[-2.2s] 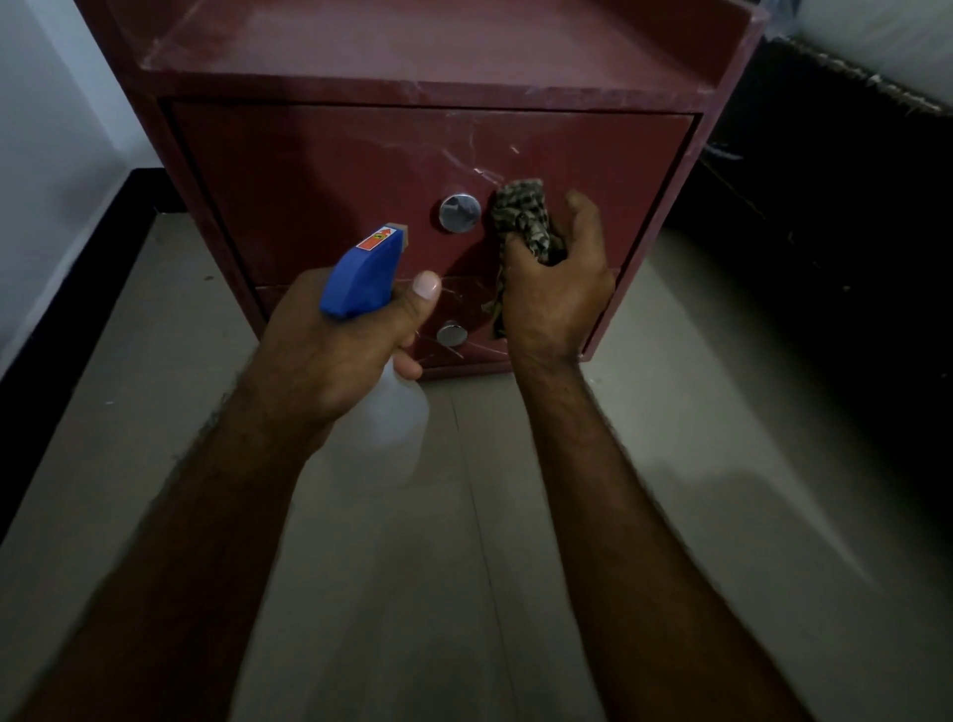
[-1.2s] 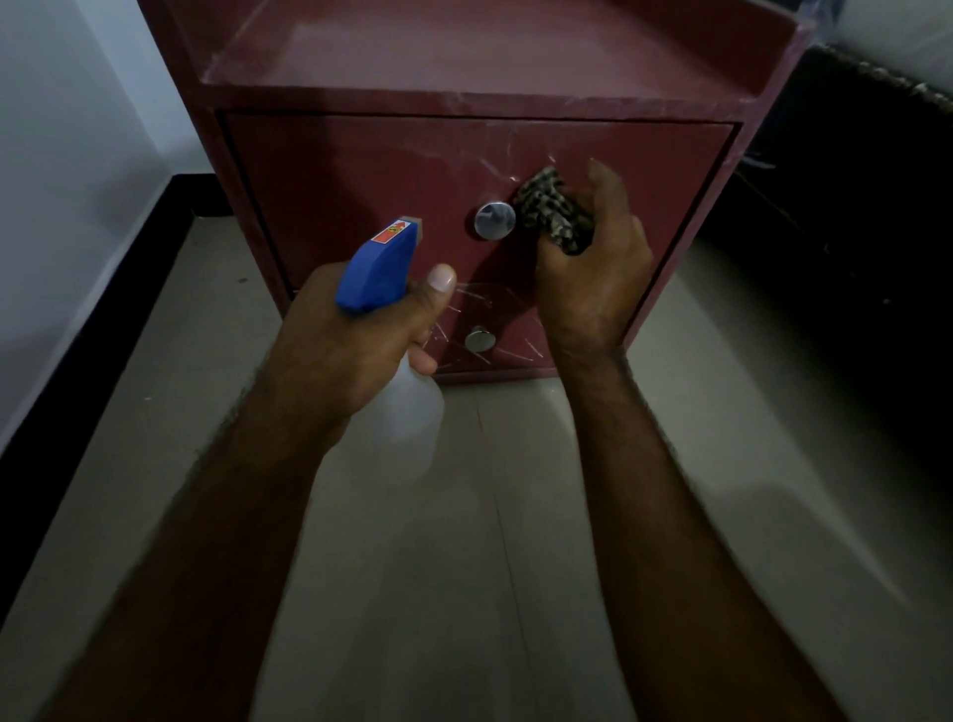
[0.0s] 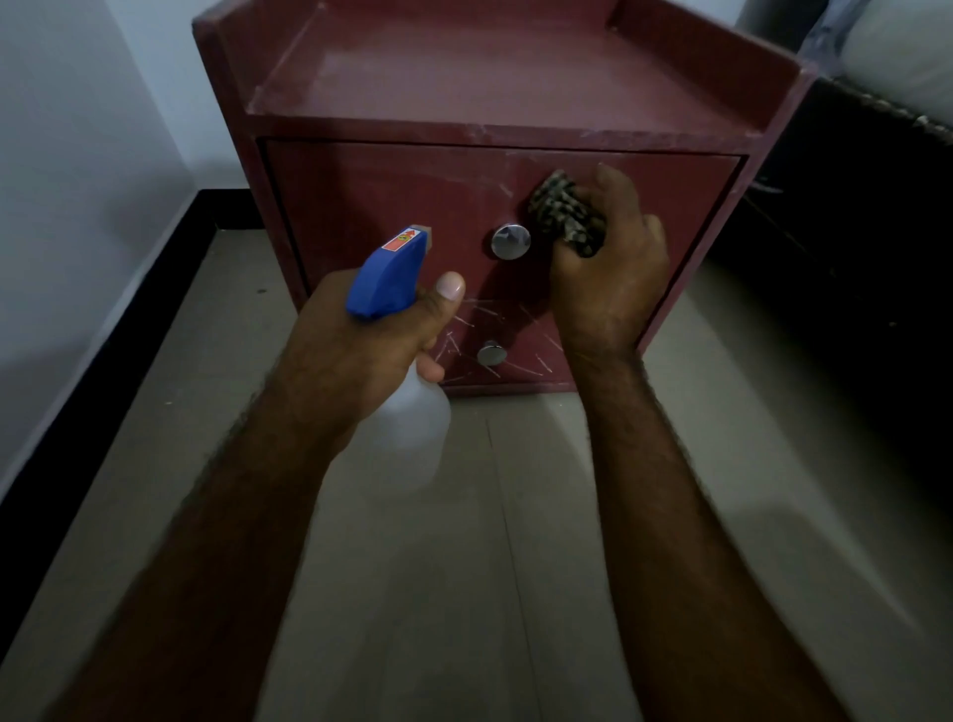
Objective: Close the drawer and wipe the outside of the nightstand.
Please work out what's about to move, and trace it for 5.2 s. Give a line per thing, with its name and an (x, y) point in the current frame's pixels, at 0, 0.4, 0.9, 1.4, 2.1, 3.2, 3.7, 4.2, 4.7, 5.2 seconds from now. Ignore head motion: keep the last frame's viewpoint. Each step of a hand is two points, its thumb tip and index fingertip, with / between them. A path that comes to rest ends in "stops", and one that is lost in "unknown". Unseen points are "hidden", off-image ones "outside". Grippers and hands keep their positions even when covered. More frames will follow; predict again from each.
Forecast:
spray bottle with blue nozzle: (399, 372) (406, 379) (413, 379) (397, 376) (372, 370) (327, 370) (325, 372) (294, 366) (273, 361) (288, 359)
striped cleaning cloth: (564, 214) (579, 207) (608, 193) (583, 185) (569, 193) (472, 186) (488, 199) (430, 192) (440, 193) (467, 250)
left hand: (462, 274)/(437, 289) (467, 281)/(442, 295) (472, 284)/(449, 297) (452, 281)/(433, 294) (431, 269)/(408, 285) (384, 269)/(359, 281) (382, 266)/(354, 279) (348, 257)/(337, 258) (311, 249)/(306, 278) (334, 254)/(318, 257)
right hand: (573, 243)/(601, 167) (573, 208)/(634, 159) (598, 189)/(659, 149) (583, 181)/(645, 139) (566, 186)/(634, 144) (474, 179)/(539, 126) (479, 197)/(539, 147) (428, 194)/(484, 132) (428, 192)/(489, 138) (465, 240)/(480, 227)

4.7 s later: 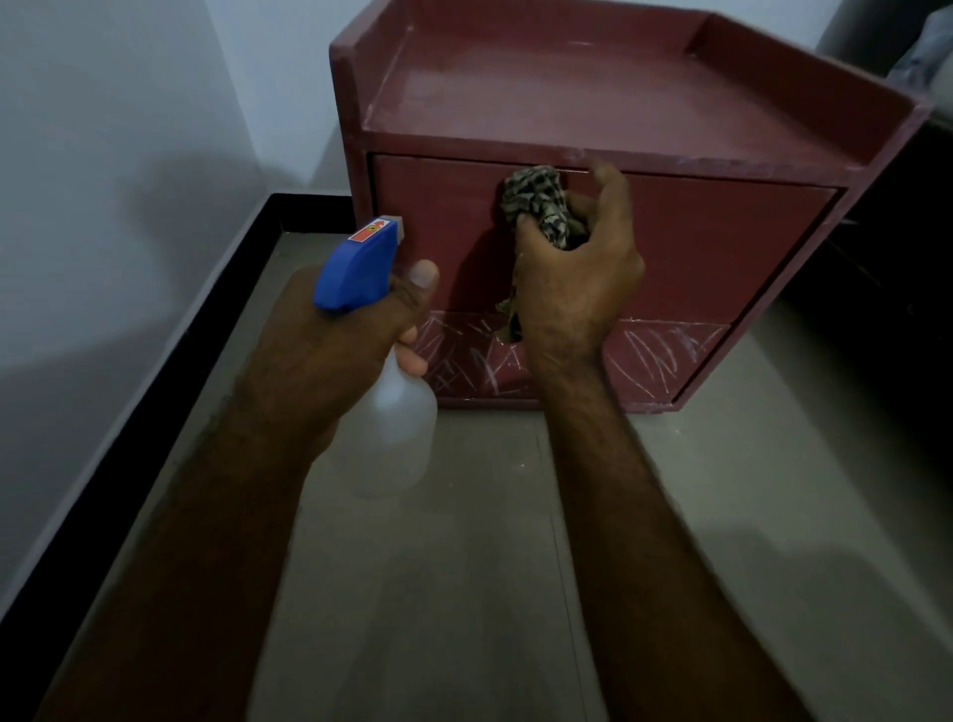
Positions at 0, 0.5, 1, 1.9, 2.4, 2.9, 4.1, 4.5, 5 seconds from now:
spray bottle with blue nozzle: (381, 366) (400, 366) (450, 400) (460, 394) (470, 410) (476, 443) (350, 483) (364, 508) (395, 480)
striped cleaning cloth: (536, 213) (553, 269) (600, 321) (585, 241) (598, 350) (617, 374) (522, 394) (536, 392) (543, 391)
left hand: (432, 263)/(414, 288) (454, 269)/(435, 271) (510, 308)/(490, 313) (516, 303)/(495, 314) (527, 323)/(511, 328) (525, 365)/(507, 382) (391, 406)/(372, 412) (413, 432)/(389, 423) (441, 406)/(420, 398)
right hand: (527, 211)/(591, 162) (555, 259)/(565, 246) (608, 313)/(614, 299) (586, 242)/(645, 214) (611, 336)/(627, 338) (623, 361)/(615, 353) (518, 374)/(526, 371) (536, 372)/(538, 371) (544, 370)/(561, 367)

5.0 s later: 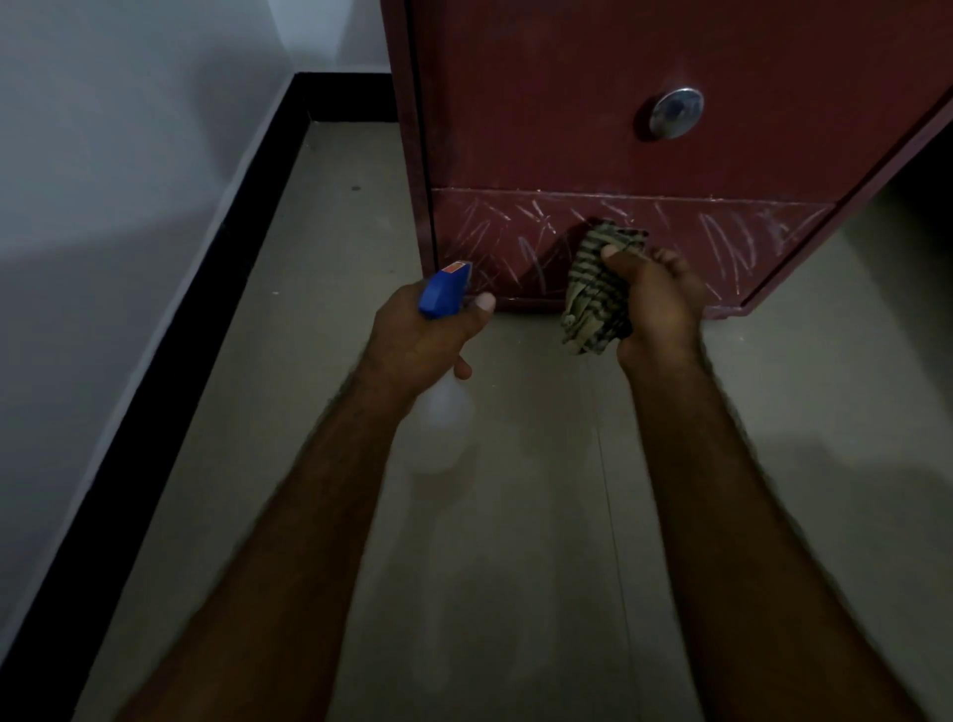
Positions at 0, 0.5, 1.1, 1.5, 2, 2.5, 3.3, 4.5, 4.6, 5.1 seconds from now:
spray bottle with blue nozzle: (439, 372) (395, 348) (354, 328) (344, 329) (330, 326) (338, 324) (349, 321) stops
striped cleaning cloth: (599, 286) (518, 295) (444, 201) (434, 212) (437, 252) (466, 243) (504, 240) (494, 252) (508, 257) (491, 288)
left hand: (487, 294)/(464, 288) (434, 272)/(415, 285) (389, 238)/(368, 242) (376, 237)/(359, 241) (354, 234)/(336, 228) (357, 234)/(331, 221) (379, 231)/(359, 230) (385, 233)/(366, 235) stops
right hand: (601, 261)/(620, 259) (521, 268)/(544, 256) (435, 193)/(494, 151) (428, 207)/(478, 171) (431, 250)/(471, 213) (465, 237)/(513, 217) (514, 220)/(565, 213) (495, 234)/(541, 223) (509, 240)/(552, 236) (495, 275)/(499, 272)

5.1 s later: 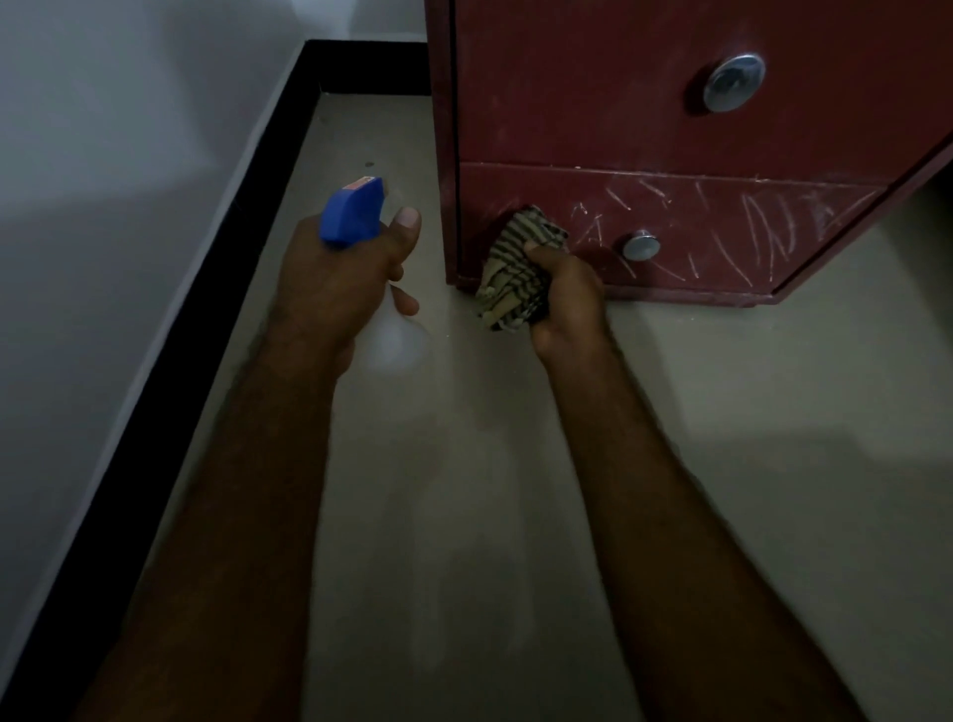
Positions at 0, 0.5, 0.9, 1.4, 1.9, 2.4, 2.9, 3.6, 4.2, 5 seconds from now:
spray bottle with blue nozzle: (381, 304) (390, 322) (387, 329) (388, 330) (394, 323) (393, 319) (390, 321) (386, 316) stops
striped cleaning cloth: (515, 269) (500, 327) (482, 313) (489, 300) (501, 301) (494, 305) (480, 305) (463, 292) (485, 280) (503, 279)
left hand: (415, 209)/(394, 209) (421, 240)/(394, 225) (418, 243)/(398, 237) (419, 244)/(397, 236) (424, 236)/(401, 230) (422, 232)/(405, 225) (423, 231)/(404, 229) (421, 226)/(406, 224) (423, 215)/(399, 206) (429, 220)/(407, 215)
right hand: (521, 256)/(523, 252) (494, 313)/(494, 311) (478, 302)/(486, 297) (490, 288)/(509, 284) (500, 296)/(517, 291) (494, 288)/(500, 289) (475, 277)/(495, 279) (461, 271)/(478, 271) (483, 253)/(499, 261) (506, 255)/(526, 261)

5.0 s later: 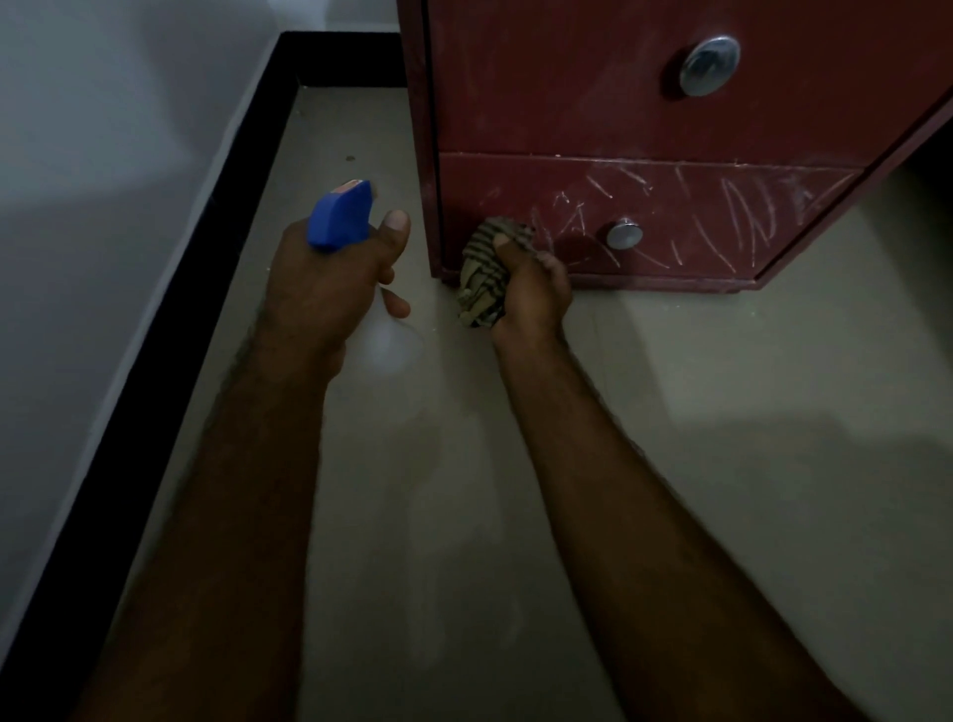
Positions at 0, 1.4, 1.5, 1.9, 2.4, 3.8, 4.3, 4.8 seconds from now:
spray bottle with blue nozzle: (369, 305) (379, 305) (382, 306) (384, 307) (384, 311) (387, 310) (391, 307) (397, 304)
striped cleaning cloth: (487, 271) (524, 283) (527, 286) (534, 289) (534, 296) (590, 288) (597, 297) (568, 265)
left hand: (406, 211)/(384, 207) (412, 209)/(392, 209) (416, 210)/(397, 212) (419, 212)/(399, 209) (421, 213)/(399, 216) (422, 213)/(402, 213) (428, 209)/(408, 208) (435, 204)/(414, 203)
right hand: (488, 247)/(510, 252) (532, 269)/(552, 269) (533, 277)/(544, 274) (543, 280)/(536, 269) (531, 282)/(533, 270) (593, 278)/(595, 272) (595, 286)/(598, 281) (570, 272)/(574, 250)

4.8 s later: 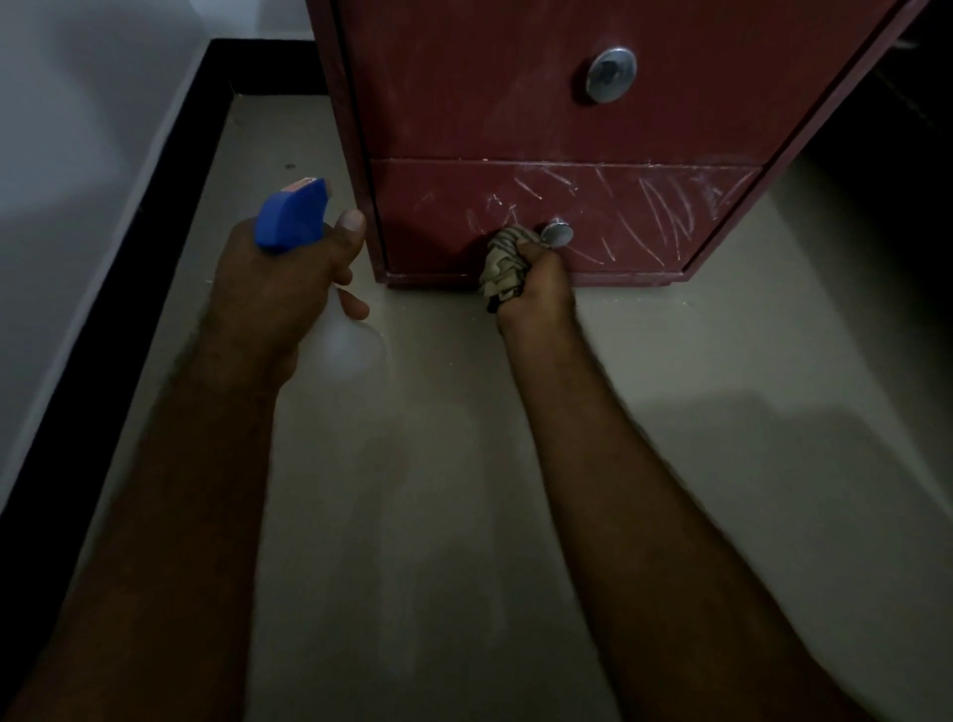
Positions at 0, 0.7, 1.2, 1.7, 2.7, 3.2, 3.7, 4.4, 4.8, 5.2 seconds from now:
spray bottle with blue nozzle: (328, 308) (325, 305) (322, 304) (321, 300) (319, 307) (317, 308) (313, 302) (308, 301) (318, 303) (347, 290)
striped cleaning cloth: (506, 265) (507, 245) (499, 250) (492, 236) (475, 247) (455, 239) (420, 243) (392, 200) (494, 199) (568, 205)
left hand: (358, 209)/(337, 209) (359, 208)/(339, 212) (356, 202)/(336, 206) (354, 198)/(337, 209) (352, 209)/(330, 208) (351, 211)/(333, 201) (349, 203)/(325, 206) (342, 199)/(321, 204) (350, 204)/(330, 209) (380, 191)/(362, 200)
right hand: (509, 272)/(511, 251) (510, 227)/(514, 227) (492, 240)/(492, 237) (491, 224)/(515, 225) (471, 243)/(502, 239) (451, 233)/(486, 227) (413, 236)/(442, 234) (381, 183)/(410, 187) (485, 189)/(490, 188) (555, 188)/(566, 197)

